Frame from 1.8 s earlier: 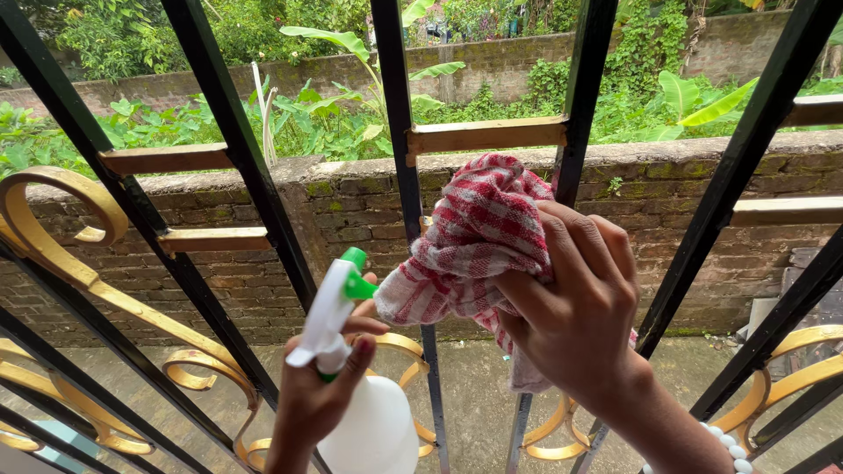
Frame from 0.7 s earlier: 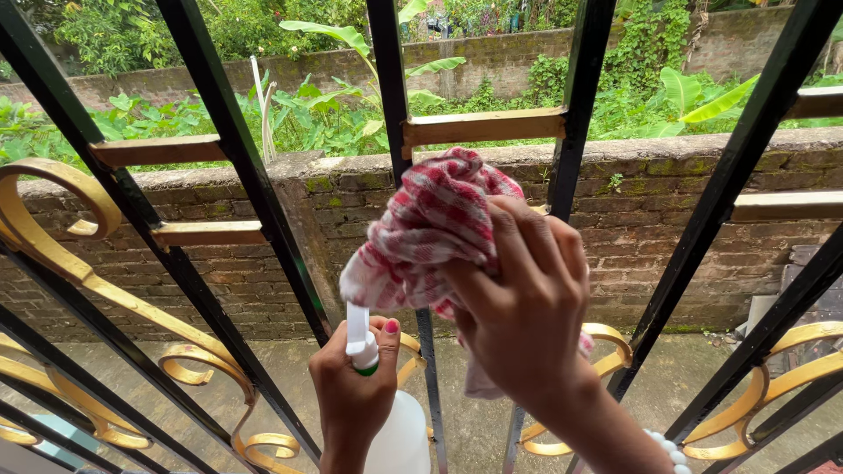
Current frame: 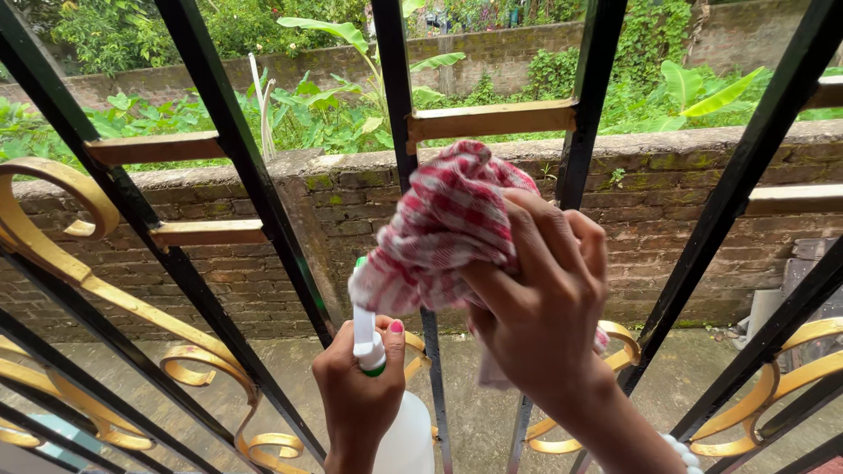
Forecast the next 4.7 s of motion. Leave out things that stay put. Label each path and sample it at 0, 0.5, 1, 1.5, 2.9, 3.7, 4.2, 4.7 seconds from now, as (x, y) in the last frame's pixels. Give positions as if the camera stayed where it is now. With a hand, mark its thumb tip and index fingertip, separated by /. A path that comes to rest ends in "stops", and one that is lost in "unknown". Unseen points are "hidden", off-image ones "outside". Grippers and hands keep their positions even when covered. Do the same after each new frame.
red and white checkered cloth: (448, 237) (441, 234) (434, 231) (473, 237) (453, 340) (400, 311) (517, 280) (417, 321)
left hand: (397, 324)/(391, 329) (397, 325)/(393, 330) (398, 325)/(392, 330) (397, 325)/(391, 332) (410, 334)/(395, 333) (418, 349)/(407, 337) (404, 326)/(397, 332) (403, 340)/(389, 336)
right hand: (449, 264)/(462, 259) (451, 259)/(448, 248) (450, 255)/(441, 243) (473, 252)/(483, 235) (474, 388)/(478, 378) (400, 360)/(411, 354) (495, 299)/(514, 275) (416, 365)/(420, 345)

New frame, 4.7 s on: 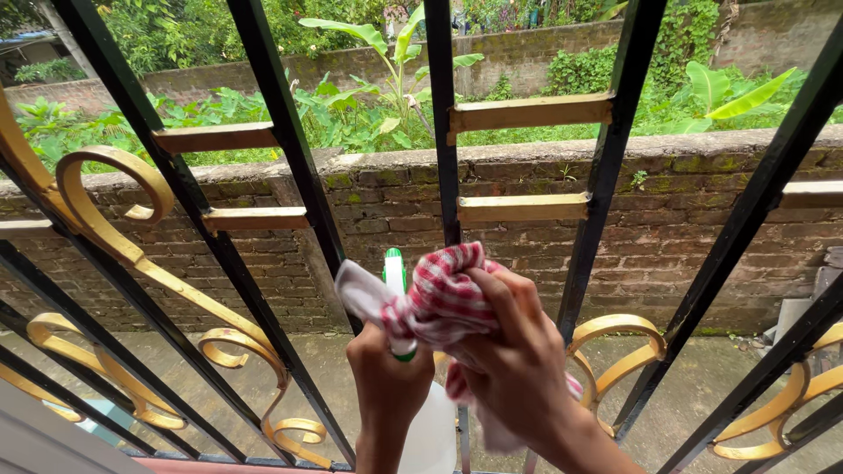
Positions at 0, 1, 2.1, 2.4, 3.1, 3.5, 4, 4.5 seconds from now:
red and white checkered cloth: (441, 307) (554, 220) (571, 271) (573, 282) (569, 281) (534, 221) (525, 230) (561, 308)
right hand: (440, 348)/(444, 329) (563, 247)/(563, 226) (565, 299)/(573, 286) (580, 311)/(579, 289) (561, 311)/(568, 286) (519, 245)/(530, 241) (517, 250)/(529, 248) (558, 322)/(568, 316)

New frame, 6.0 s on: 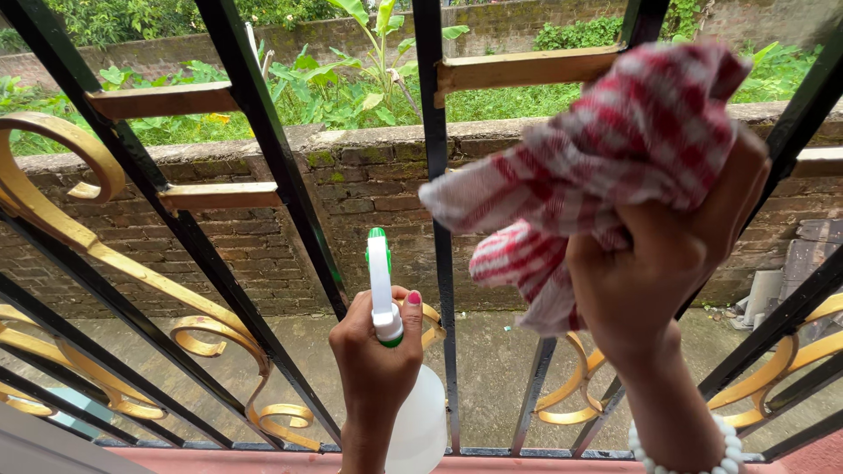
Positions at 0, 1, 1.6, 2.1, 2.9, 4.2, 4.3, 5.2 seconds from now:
red and white checkered cloth: (599, 165) (626, 177) (588, 210) (597, 204) (591, 205) (583, 235) (587, 220) (585, 222)
right hand: (589, 181)/(591, 167) (586, 185)/(616, 161) (537, 220)/(584, 200) (550, 217)/(593, 198) (538, 214)/(584, 199) (532, 240)/(577, 228) (533, 230)/(581, 212) (538, 233)/(576, 218)

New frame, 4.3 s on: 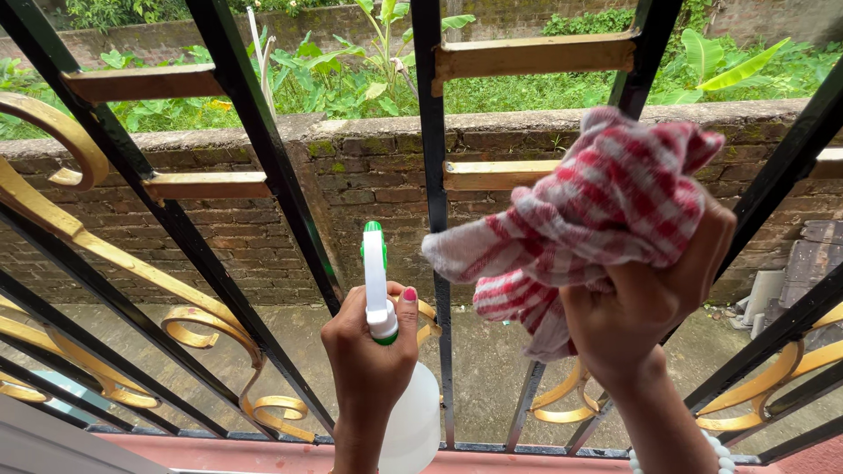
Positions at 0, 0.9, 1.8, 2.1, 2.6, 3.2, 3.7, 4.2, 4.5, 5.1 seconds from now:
red and white checkered cloth: (593, 217) (591, 220) (572, 262) (579, 245) (567, 207) (456, 227) (566, 265) (587, 227) (580, 245) (589, 218)
right hand: (536, 226)/(587, 209) (541, 230)/(581, 216) (537, 272)/(577, 271) (536, 241)/(580, 233) (534, 222)/(550, 213) (430, 276)/(458, 264) (558, 305)/(569, 294) (527, 244)/(571, 229) (524, 256)/(568, 239) (525, 235)/(563, 216)

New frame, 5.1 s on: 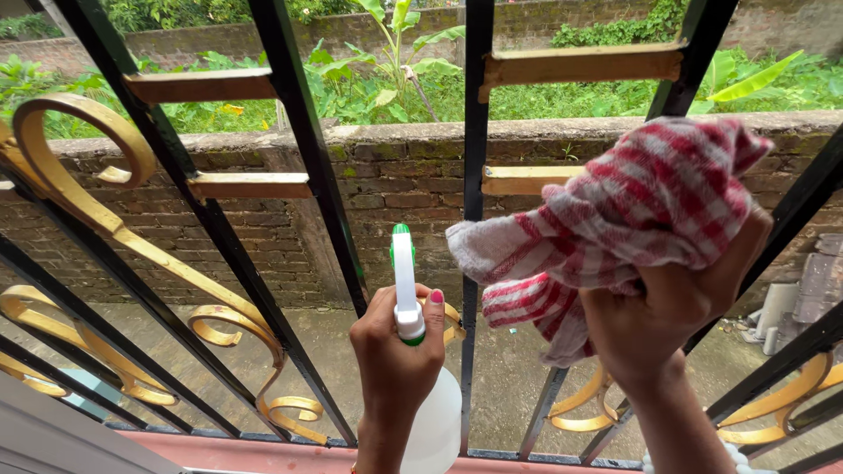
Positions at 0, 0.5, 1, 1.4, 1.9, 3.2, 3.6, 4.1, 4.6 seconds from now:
red and white checkered cloth: (622, 221) (618, 222) (596, 262) (621, 219) (603, 256) (581, 272) (603, 225) (593, 243) (579, 284)
right hand: (556, 237)/(595, 219) (549, 233)/(601, 211) (530, 274)/(587, 262) (543, 232)/(593, 212) (541, 259)/(598, 250) (530, 276)/(575, 271) (536, 237)/(583, 217) (519, 260)/(574, 242) (517, 304)/(578, 290)

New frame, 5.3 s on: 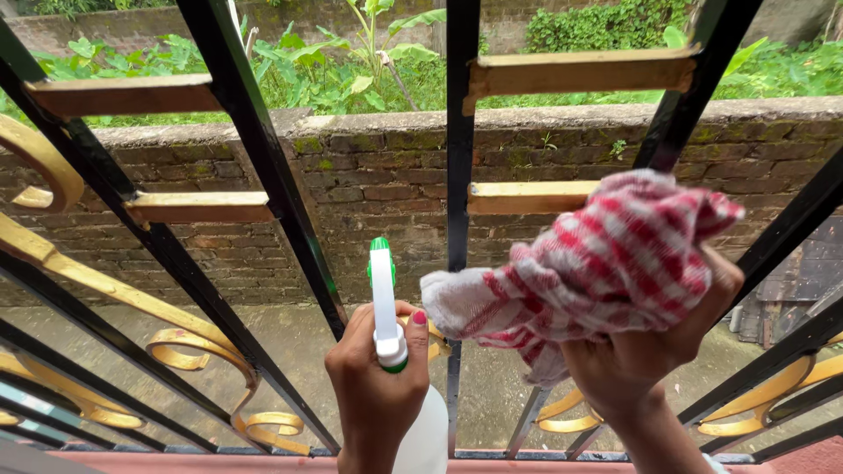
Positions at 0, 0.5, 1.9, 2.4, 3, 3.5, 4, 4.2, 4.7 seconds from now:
red and white checkered cloth: (595, 270) (620, 243) (643, 237) (622, 272) (593, 287) (458, 267) (482, 323) (465, 304) (504, 295)
left hand: (420, 318)/(411, 319) (422, 317)/(413, 315) (420, 315)/(410, 317) (418, 318)/(410, 318) (421, 318)/(412, 318) (418, 331)/(407, 323) (427, 325)/(410, 318) (430, 332)/(423, 330) (426, 346)/(412, 325)
right hand: (528, 294)/(589, 267) (539, 262)/(585, 251) (576, 260)/(629, 236) (565, 281)/(619, 260) (532, 309)/(591, 284) (440, 304)/(463, 291) (486, 360)/(484, 323) (471, 336)/(476, 300) (510, 328)/(516, 284)

